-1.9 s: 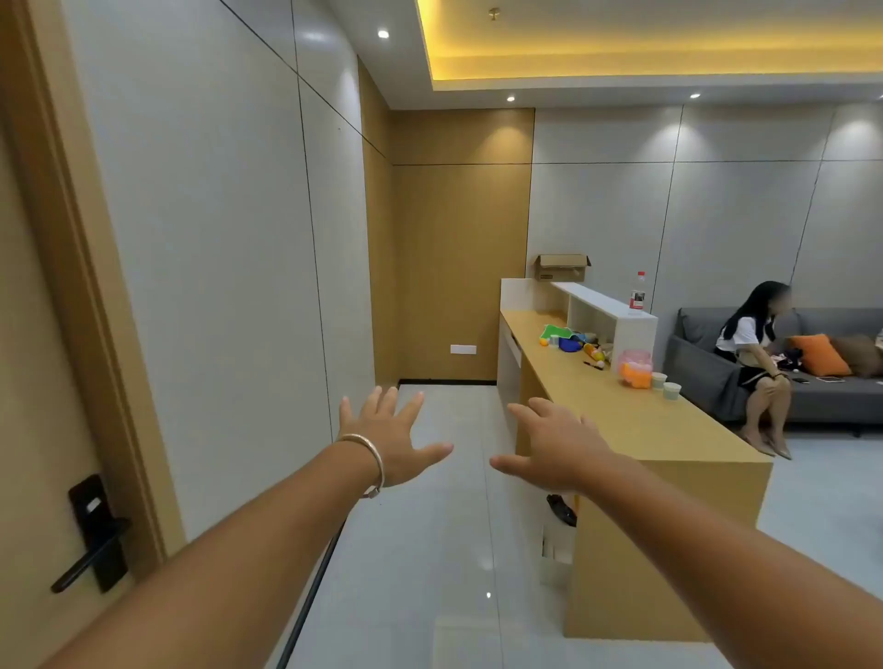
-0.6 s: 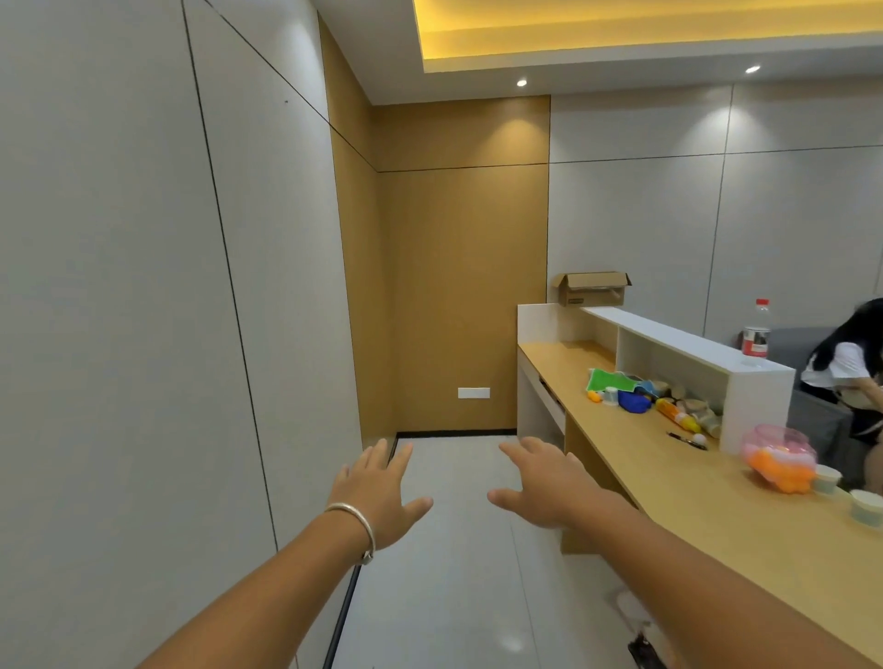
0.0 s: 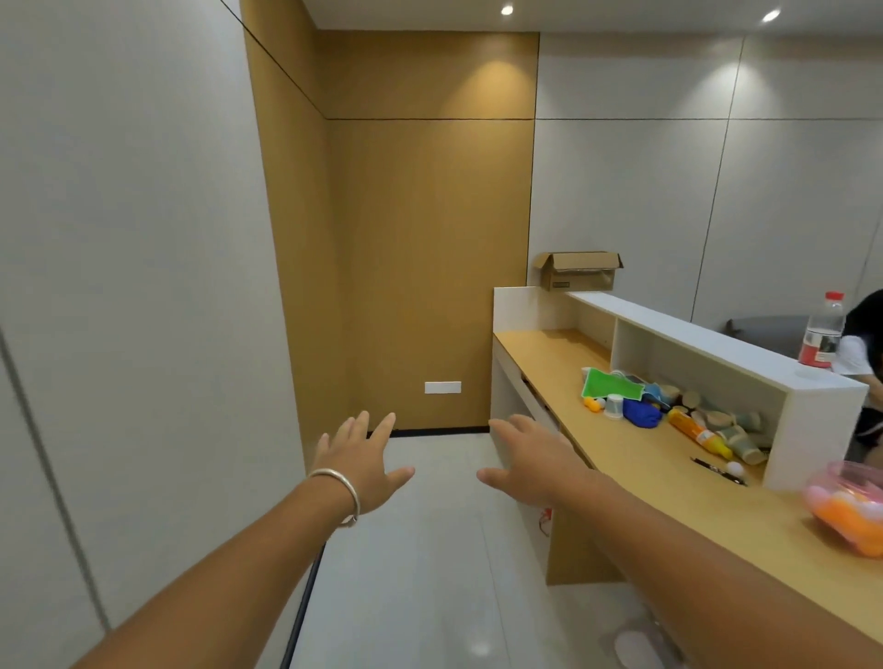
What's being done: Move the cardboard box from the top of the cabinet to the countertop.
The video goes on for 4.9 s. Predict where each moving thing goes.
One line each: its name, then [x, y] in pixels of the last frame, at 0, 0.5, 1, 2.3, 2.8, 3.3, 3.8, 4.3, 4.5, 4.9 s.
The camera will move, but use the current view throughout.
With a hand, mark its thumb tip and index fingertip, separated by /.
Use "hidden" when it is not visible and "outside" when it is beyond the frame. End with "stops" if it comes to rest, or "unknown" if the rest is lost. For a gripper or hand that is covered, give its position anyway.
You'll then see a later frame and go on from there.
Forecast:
open cardboard box: [578, 270] [578, 270] [578, 270] [578, 270] [578, 270] [578, 270] [574, 276] [570, 277] [562, 279] [537, 287]
left hand: [412, 461]/[389, 406] [386, 370]/[374, 342] [383, 336]/[373, 317] [447, 288]/[445, 277] [479, 280]/[479, 269] [522, 266]/[524, 255] [542, 260]/[549, 248] [539, 262]/[538, 259] [530, 264]/[530, 262] [503, 278]/[501, 276]
right hand: [474, 466]/[489, 413] [423, 374]/[437, 348] [408, 335]/[416, 319] [457, 291]/[464, 282] [492, 281]/[500, 275] [534, 271]/[545, 263] [544, 261]/[556, 251] [539, 264]/[543, 262] [531, 267]/[535, 265] [505, 281]/[506, 279]

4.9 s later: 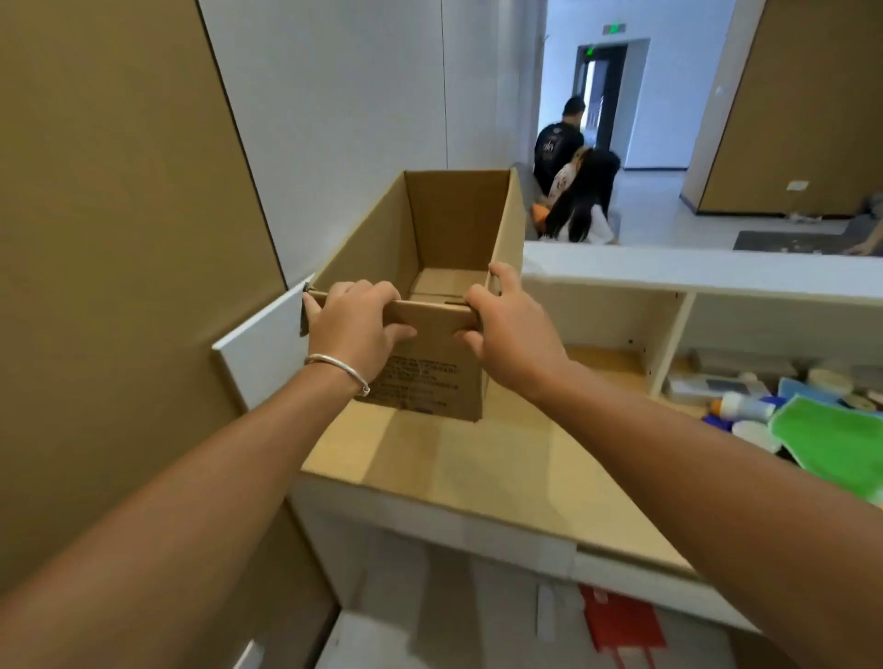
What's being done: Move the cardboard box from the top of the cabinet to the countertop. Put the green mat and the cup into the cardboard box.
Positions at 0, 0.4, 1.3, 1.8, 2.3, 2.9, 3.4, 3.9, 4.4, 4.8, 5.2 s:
open cardboard box: [425, 287] [459, 404] [486, 408] stops
green cloth mat: [835, 441] [835, 441] [835, 441] [835, 441] [835, 441] [835, 440] [765, 386] [614, 289] [501, 347] [530, 383] [530, 383]
white and blue paper cup: [755, 437] [755, 437] [755, 437] [755, 437] [755, 437] [750, 445] [708, 405] [567, 315] [472, 401] [495, 444] [495, 444]
left hand: [413, 319]/[402, 315] [465, 461]/[453, 452] [582, 464]/[564, 416] [727, 461]/[705, 420] [790, 455]/[756, 407] [775, 453]/[749, 422] [738, 413]/[713, 376] [595, 324]/[568, 286] [495, 370]/[463, 326] [551, 360]/[525, 320] [684, 364]/[654, 329]
right hand: [455, 333]/[465, 324] [515, 471]/[526, 462] [600, 466]/[602, 436] [786, 467]/[785, 441] [836, 462]/[832, 417] [827, 450]/[805, 430] [802, 392]/[789, 385] [639, 280]/[625, 279] [509, 299]/[498, 293] [567, 317]/[558, 302] [713, 357]/[702, 336]

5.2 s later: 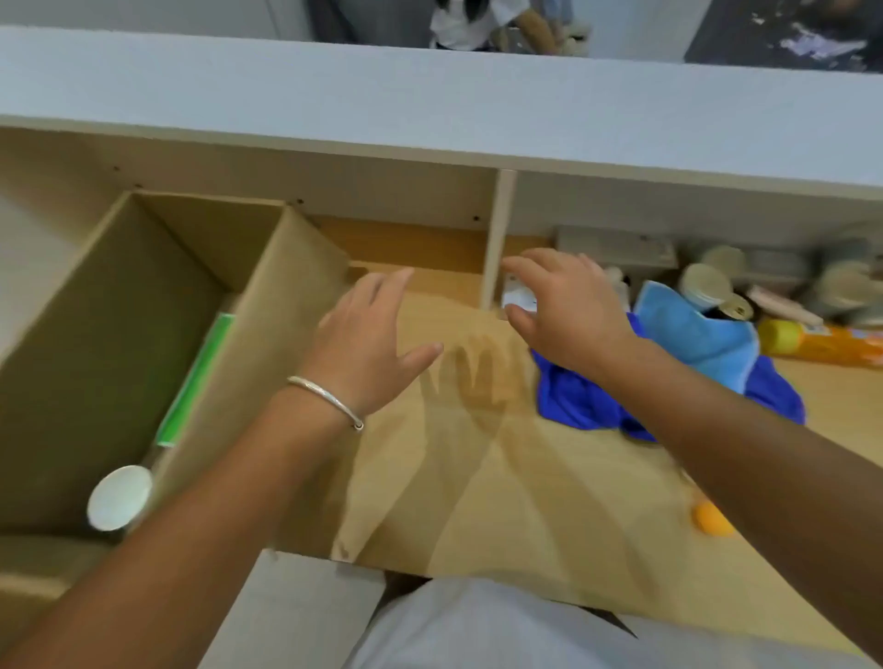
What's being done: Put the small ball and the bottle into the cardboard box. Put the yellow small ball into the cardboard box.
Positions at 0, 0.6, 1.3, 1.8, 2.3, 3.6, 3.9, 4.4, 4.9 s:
white ping-pong ball: [704, 470] [704, 470] [687, 459] [450, 328] [110, 343] hidden hidden hidden hidden
white and blue paper cup: [773, 450] [773, 450] [754, 435] [553, 297] [157, 235] hidden hidden hidden hidden
orange ping-pong ball: [713, 517] [713, 517] [713, 517] [713, 517] [713, 517] [713, 517] [713, 517] [718, 515] [669, 480]
pair of orange ping-pong balls: [730, 494] [730, 494] [730, 494] [730, 494] [730, 494] [730, 494] [730, 494] [739, 489] [723, 476]
left hand: [440, 340]/[410, 265] [726, 469]/[700, 400] [705, 470]/[691, 446] [468, 349]/[451, 311] [100, 365]/[56, 327] [577, 413]/[555, 347] [713, 507]/[693, 441] [735, 530]/[699, 498] [680, 498]/[655, 464]
right hand: [511, 305]/[507, 261] [774, 434]/[782, 376] [755, 438]/[753, 400] [540, 315]/[547, 263] [129, 249]/[116, 174] [634, 379]/[647, 329] [767, 466]/[774, 417] [750, 517]/[730, 469] [722, 497]/[713, 463]

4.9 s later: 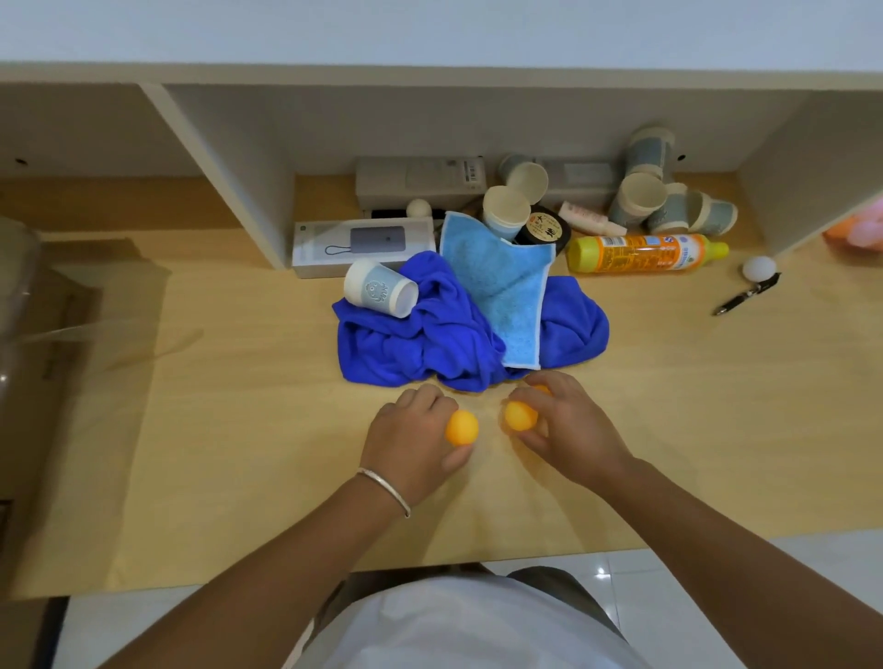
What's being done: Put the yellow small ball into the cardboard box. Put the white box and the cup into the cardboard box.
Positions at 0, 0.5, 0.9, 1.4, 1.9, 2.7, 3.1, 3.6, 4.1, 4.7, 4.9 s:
orange ping-pong ball: [462, 428] [192, 339] outside outside outside stops
pair of orange ping-pong balls: [521, 411] [307, 312] outside outside outside stops
white power bank box: [363, 243] [363, 243] [363, 243] [363, 243] [363, 243] [363, 243] [374, 240] [381, 251] [271, 231] outside outside
white and blue paper cup: [381, 288] [381, 288] [381, 288] [381, 288] [381, 288] [381, 288] [377, 289] [386, 299] [329, 297] outside outside
left hand: [470, 445]/[452, 414] [160, 371]/[118, 336] outside outside outside [328, 283]/[311, 223] [335, 276]/[345, 216] [337, 282]/[338, 226] [229, 302]/[192, 237] outside outside
right hand: [518, 433]/[511, 400] [264, 349]/[245, 304] outside outside outside [415, 303]/[419, 247] [383, 312]/[383, 262] [390, 309]/[384, 268] [322, 323]/[300, 260] outside outside

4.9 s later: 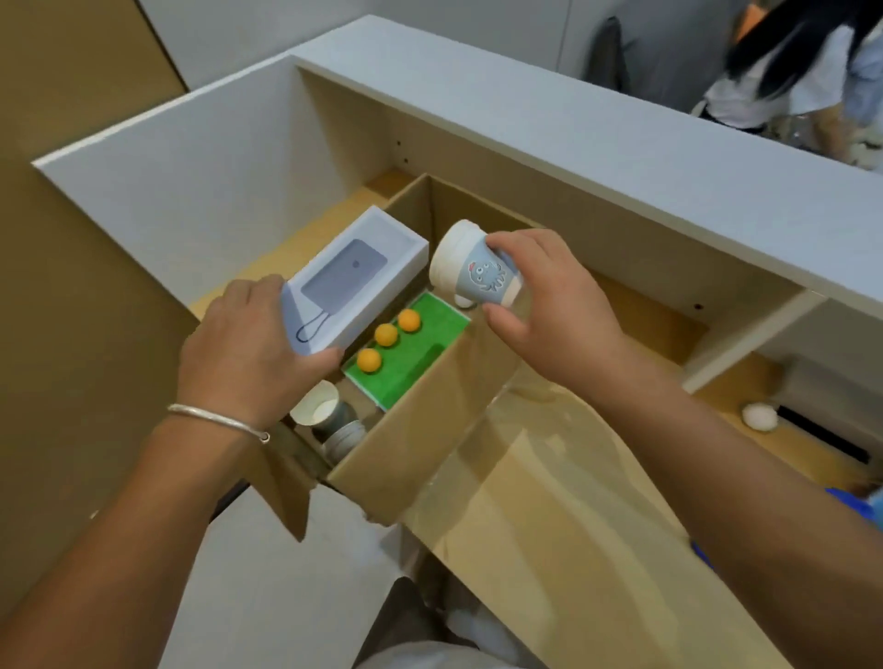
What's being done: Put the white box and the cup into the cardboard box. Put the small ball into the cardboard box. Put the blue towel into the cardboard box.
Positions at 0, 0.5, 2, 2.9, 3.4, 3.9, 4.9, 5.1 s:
white power bank box: [348, 280] [379, 357] stops
white and blue paper cup: [476, 268] [445, 317] stops
white ping-pong ball: [759, 415] [759, 415] [711, 450] [482, 320] hidden hidden hidden hidden
orange ping-pong ball: [760, 460] [760, 460] [792, 490] [609, 333] [383, 356] hidden hidden hidden
dark blue towel: [822, 548] [822, 548] [822, 548] [822, 548] [822, 548] [822, 548] [798, 554] [792, 546]
left hand: [340, 348]/[288, 296] [431, 347]/[397, 275] [746, 459]/[750, 436] [503, 348]/[487, 311] [352, 328]/[335, 280] [611, 396]/[605, 340] [844, 620]/[842, 569] [823, 579]/[829, 566]
right hand: [486, 306]/[491, 240] [527, 341]/[540, 281] [772, 498]/[781, 483] [590, 348]/[609, 320] [420, 298]/[444, 263] [697, 403]/[731, 372] outside outside

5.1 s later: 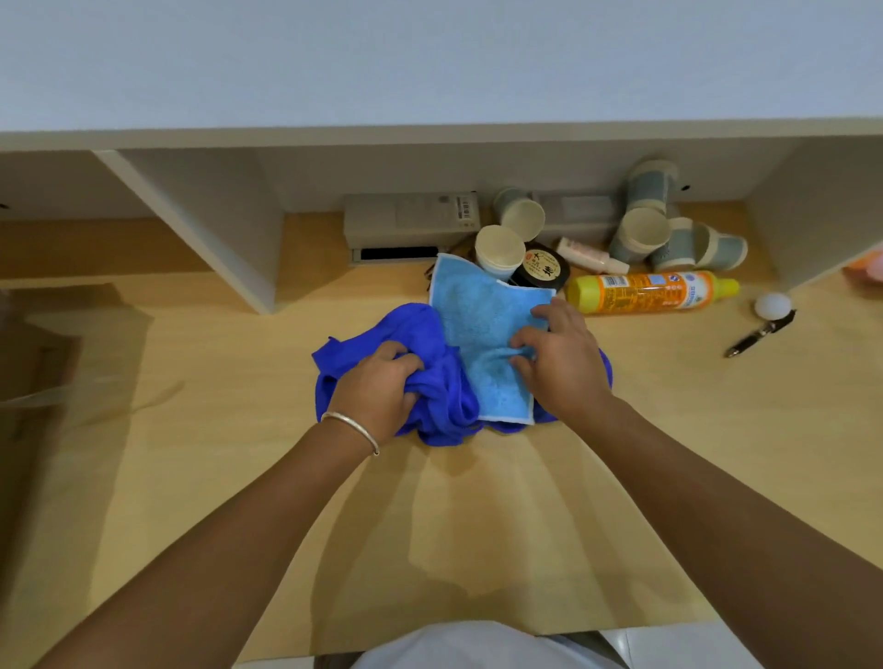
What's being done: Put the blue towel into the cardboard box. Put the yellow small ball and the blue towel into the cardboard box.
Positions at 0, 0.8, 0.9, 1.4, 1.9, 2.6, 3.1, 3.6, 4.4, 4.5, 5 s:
dark blue towel: [397, 372] outside outside outside outside outside stops
light blue cloth: [490, 328] [134, 354] [24, 352] outside outside outside stops
orange ping-pong ball: hidden hidden hidden [348, 284] [348, 284] [348, 284] [348, 284] [348, 284] [332, 335] [295, 340] outside
dark blue towel: [596, 370] [596, 370] [596, 370] [596, 370] [596, 370] [596, 370] [596, 370] [596, 370] [489, 403] [458, 408] [176, 380]
red drink can: hidden [466, 301] [466, 301] [466, 301] [466, 301] [466, 301] [466, 301] [466, 301] [463, 309] [445, 308] [256, 320]
left hand: [413, 387]/[418, 370] outside outside unknown
right hand: [516, 359]/[518, 346] [127, 292]/[125, 279] outside outside outside outside [381, 343]/[397, 302] [521, 396]/[555, 341] [485, 420]/[484, 388] [458, 426]/[456, 392] [140, 419]/[115, 375]

